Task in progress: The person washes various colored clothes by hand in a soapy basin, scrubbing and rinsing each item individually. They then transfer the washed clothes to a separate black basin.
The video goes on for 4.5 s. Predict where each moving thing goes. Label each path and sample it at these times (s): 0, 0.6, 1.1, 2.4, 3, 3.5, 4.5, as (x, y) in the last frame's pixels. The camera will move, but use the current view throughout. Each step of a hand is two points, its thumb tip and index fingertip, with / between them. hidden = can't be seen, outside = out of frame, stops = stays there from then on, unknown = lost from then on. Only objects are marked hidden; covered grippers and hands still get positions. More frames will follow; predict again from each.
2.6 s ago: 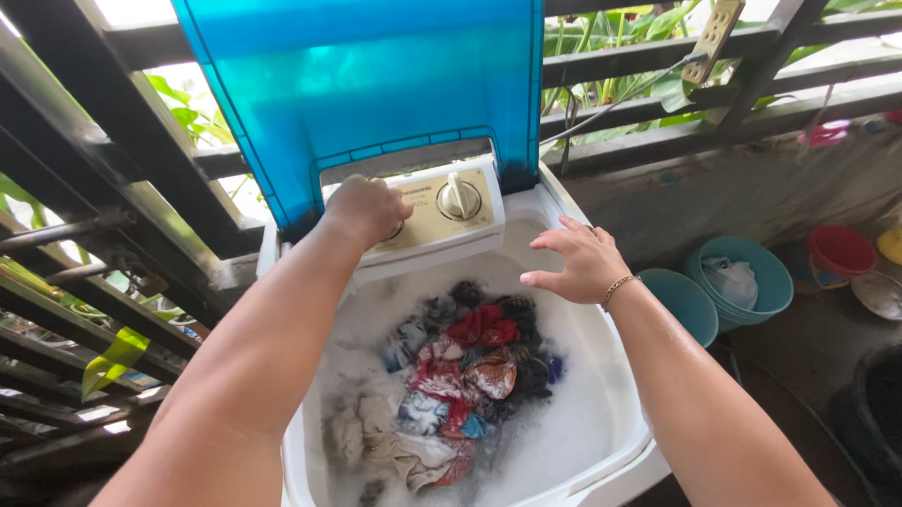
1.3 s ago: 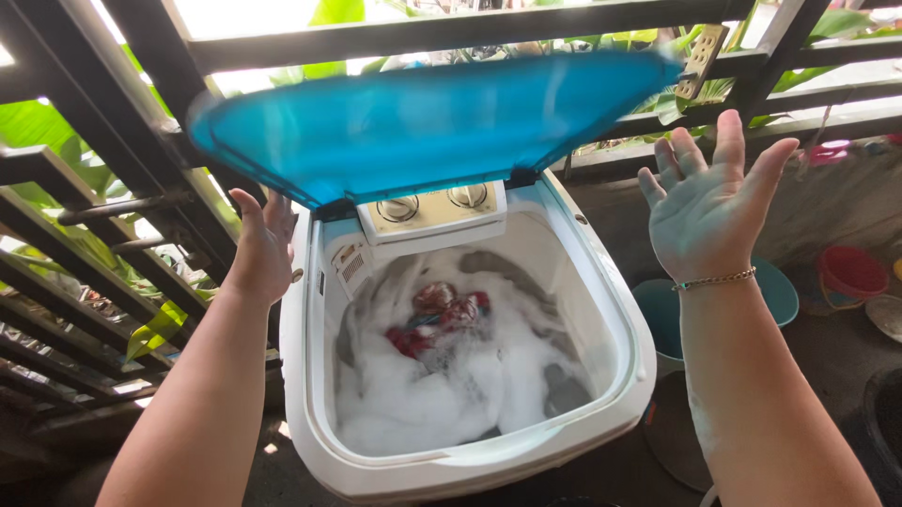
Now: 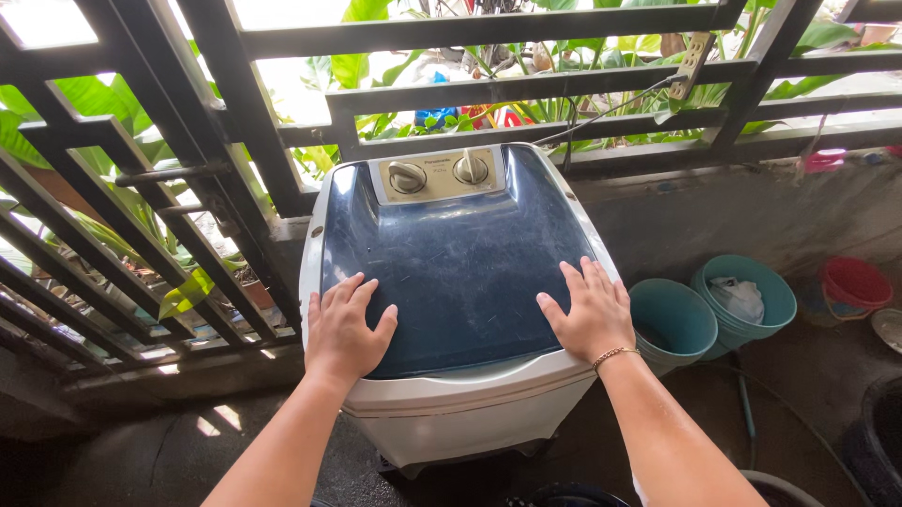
translucent blue washing machine lid: (454, 275) (473, 313) (473, 313) hidden hidden hidden hidden
left hand: (392, 310)/(371, 280) (395, 338)/(398, 318) outside outside outside outside outside
right hand: (543, 297)/(566, 262) (590, 316)/(597, 300) outside outside outside outside outside

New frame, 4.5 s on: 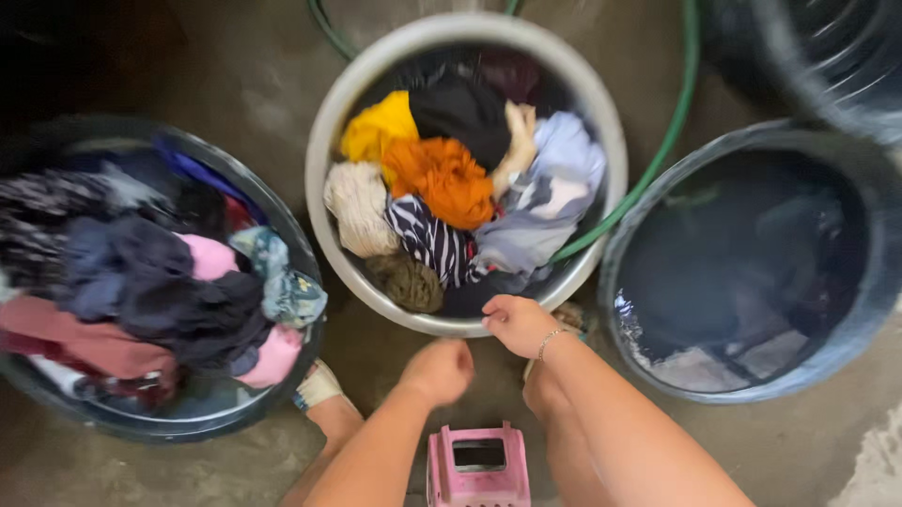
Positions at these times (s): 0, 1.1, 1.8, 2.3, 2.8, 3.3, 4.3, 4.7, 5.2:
olive green garment: (407, 280) hidden (447, 322) (443, 341) (482, 344) (469, 271) (451, 306) (429, 295) (440, 297)
left hand: (464, 368)/(464, 364) (480, 352)/(465, 325) (454, 304)/(448, 295) (388, 375)/(361, 354) (349, 326)/(326, 352) (440, 316)/(435, 294) (366, 284)/(361, 270) (430, 306)/(416, 285) (445, 295)/(436, 287)
right hand: (488, 323)/(488, 313) (426, 272)/(440, 275) (473, 325)/(481, 284) (511, 330)/(532, 303) (525, 325)/(555, 301) (474, 311)/(467, 281) (484, 335)/(507, 314) (448, 321)/(463, 292) (454, 316)/(463, 312)

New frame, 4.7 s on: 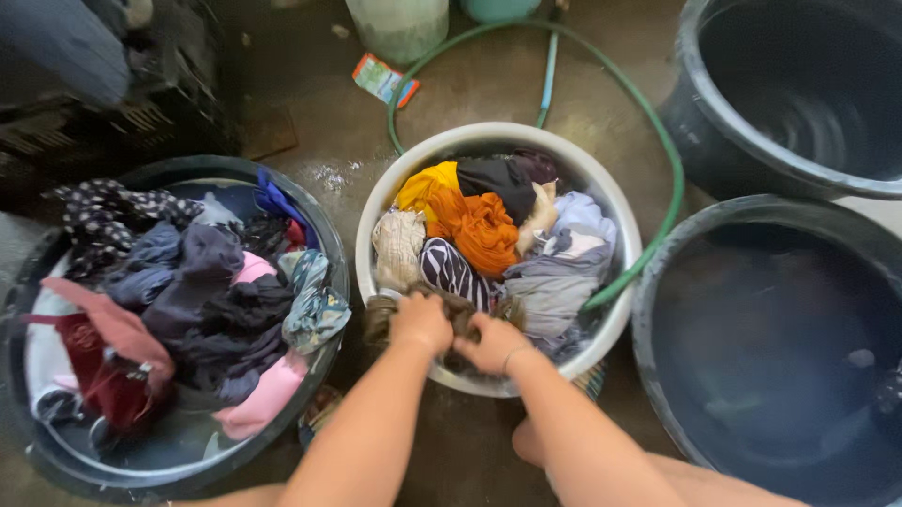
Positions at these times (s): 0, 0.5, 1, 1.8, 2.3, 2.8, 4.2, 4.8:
olive green garment: (444, 321) (452, 345) (476, 275) (411, 321) (468, 310) (453, 301) (467, 270) (484, 290)
left hand: (444, 326)/(435, 307) (458, 344)/(450, 340) (414, 252)/(413, 266) (451, 364)/(446, 340) (441, 280)/(459, 303) (374, 226)/(366, 238) (472, 279)/(469, 248) (420, 266)/(460, 250)
right hand: (459, 339)/(477, 324) (463, 355)/(472, 359) (504, 258)/(497, 230) (486, 372)/(485, 374) (476, 284)/(486, 282) (530, 320)/(544, 301) (557, 259)/(554, 272) (534, 246)/(476, 252)

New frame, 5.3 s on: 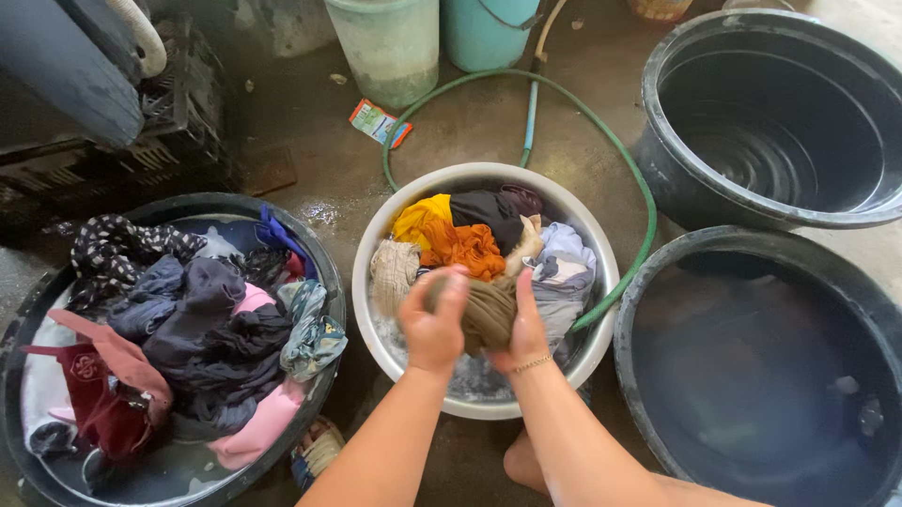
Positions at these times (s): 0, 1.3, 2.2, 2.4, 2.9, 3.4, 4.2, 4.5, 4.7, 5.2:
olive green garment: (482, 310) (477, 310) (480, 319) (481, 330) (593, 301) (673, 281) (809, 424) stops
navy and white striped garment: (438, 282) (438, 282) (438, 282) (438, 282) (438, 282) (438, 282) (462, 278) (485, 266) (478, 336) (459, 336)
left hand: (461, 281)/(464, 276) (449, 282)/(471, 280) (463, 242)/(479, 245) (463, 247)/(485, 242) (517, 301)/(513, 302) (487, 293)/(478, 296) (415, 187)/(416, 191) (444, 290)/(447, 300) (430, 299)/(432, 318) (450, 385)/(447, 363)
right hand: (531, 273)/(489, 274) (502, 272)/(507, 283) (455, 309)/(467, 302) (453, 324)/(457, 313) (464, 405)/(466, 388) (619, 310)/(641, 297) (516, 236)/(514, 208) (531, 211)/(508, 188) (501, 276)/(492, 258) (480, 394)/(484, 390)

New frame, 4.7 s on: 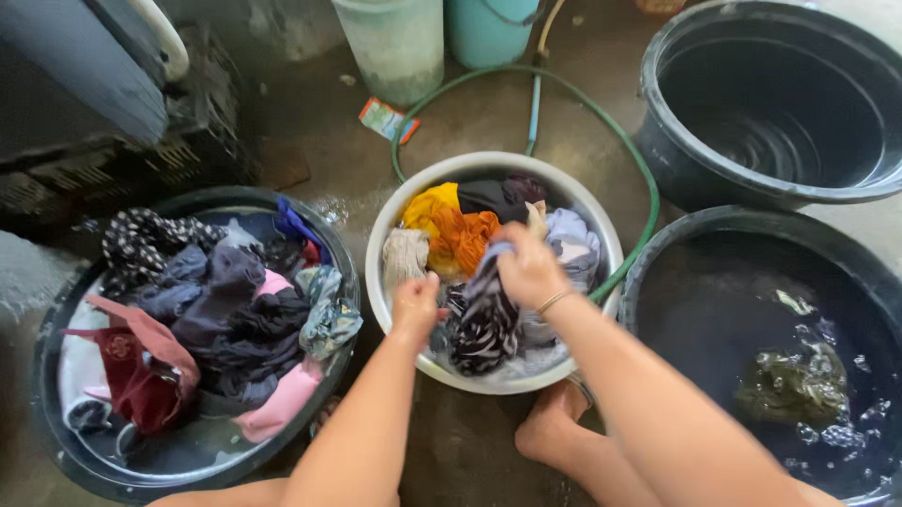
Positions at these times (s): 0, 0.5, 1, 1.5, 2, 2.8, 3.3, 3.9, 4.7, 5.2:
navy and white striped garment: (483, 313) (466, 320) (475, 259) (497, 291) (448, 312) (484, 169) (527, 274) (490, 239) (521, 252) (509, 268)
left hand: (437, 280)/(440, 298) (457, 363)/(454, 343) (447, 295)/(465, 302) (385, 221)/(389, 232) (455, 336)/(454, 310) (457, 327)/(392, 257) (451, 167)/(462, 167) (429, 297)/(408, 267) (416, 253)/(471, 228) (514, 248)/(498, 193)
right hand: (504, 250)/(496, 235) (485, 374)/(490, 371) (504, 203)/(483, 190) (606, 249)/(593, 234) (475, 350)/(479, 342) (594, 70)/(555, 51) (662, 240)/(662, 259) (543, 223)/(552, 178) (598, 204)/(571, 197) (583, 259)/(506, 253)

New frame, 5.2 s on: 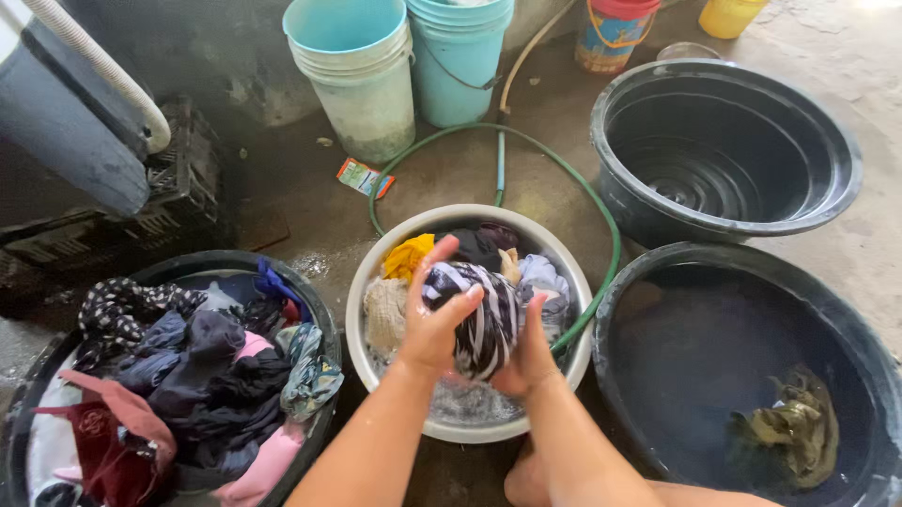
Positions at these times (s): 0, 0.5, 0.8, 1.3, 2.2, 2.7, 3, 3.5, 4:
navy and white striped garment: (475, 314) (449, 314) (451, 312) (448, 289) (455, 296) (500, 293) (521, 292) (713, 369) (713, 369)
left hand: (474, 297)/(457, 247) (405, 275)/(429, 277) (412, 278)/(440, 280) (457, 284)/(442, 270) (465, 313)/(470, 329) (506, 271)/(491, 283) (516, 267)/(520, 275) (413, 321)/(419, 327) (402, 368)/(407, 372)
right hand: (546, 301)/(476, 299) (499, 283)/(497, 267) (501, 292)/(499, 279) (522, 289)/(515, 279) (429, 393)/(412, 377) (419, 364)/(411, 357) (453, 367)/(451, 364) (603, 328)/(596, 317) (434, 395)/(433, 380)

